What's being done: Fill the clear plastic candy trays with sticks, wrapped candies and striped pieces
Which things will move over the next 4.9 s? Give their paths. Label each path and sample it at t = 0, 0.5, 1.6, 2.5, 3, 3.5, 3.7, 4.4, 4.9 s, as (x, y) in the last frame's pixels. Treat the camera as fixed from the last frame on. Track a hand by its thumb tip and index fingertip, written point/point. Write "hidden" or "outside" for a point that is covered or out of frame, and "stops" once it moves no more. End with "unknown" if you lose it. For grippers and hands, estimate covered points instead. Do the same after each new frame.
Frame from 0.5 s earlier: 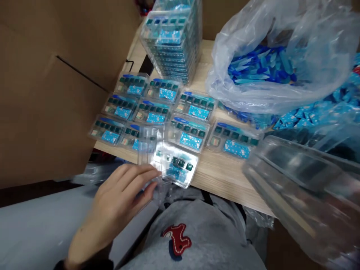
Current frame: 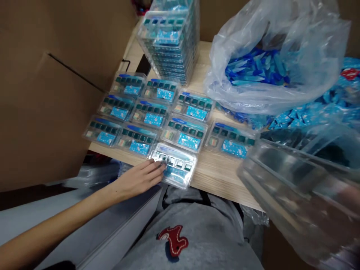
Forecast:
stack of clear plastic tray lids: hidden hidden (301, 220) (278, 179) (287, 159) (296, 142) (297, 134) (323, 138) (339, 140)
clear plastic tray lid: hidden hidden hidden hidden hidden hidden hidden (188, 106) (196, 106)
left hand: (156, 173)/(162, 175) (237, 237)/(242, 168) (235, 221)/(252, 230) (274, 229)/(274, 230) (161, 118)/(159, 130) (213, 137)/(221, 137) (298, 181)/(297, 185) (173, 87)/(169, 89) (190, 95)/(195, 91)

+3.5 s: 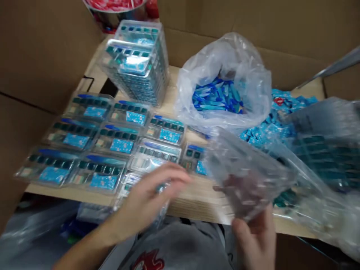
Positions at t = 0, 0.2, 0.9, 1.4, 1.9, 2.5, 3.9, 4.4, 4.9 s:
stack of clear plastic tray lids: (247, 176) (244, 178) (264, 174) (275, 171) (241, 169) (307, 187) (230, 160) hidden hidden
clear plastic tray lid: hidden hidden (161, 128) (170, 129) stops
clear plastic tray lid: hidden hidden hidden hidden hidden (208, 165) (193, 159) stops
clear plastic tray lid: hidden hidden hidden hidden hidden hidden hidden (121, 107) (129, 110)
left hand: (180, 179)/(187, 177) (247, 230)/(248, 227) (143, 114)/(138, 117) (161, 123)/(165, 120) (233, 193)/(240, 205) (190, 160)/(190, 150) (224, 192)/(229, 203) (92, 97)/(100, 101) (120, 99)/(123, 100)
right hand: (233, 213)/(244, 182) (226, 232)/(235, 183) unknown

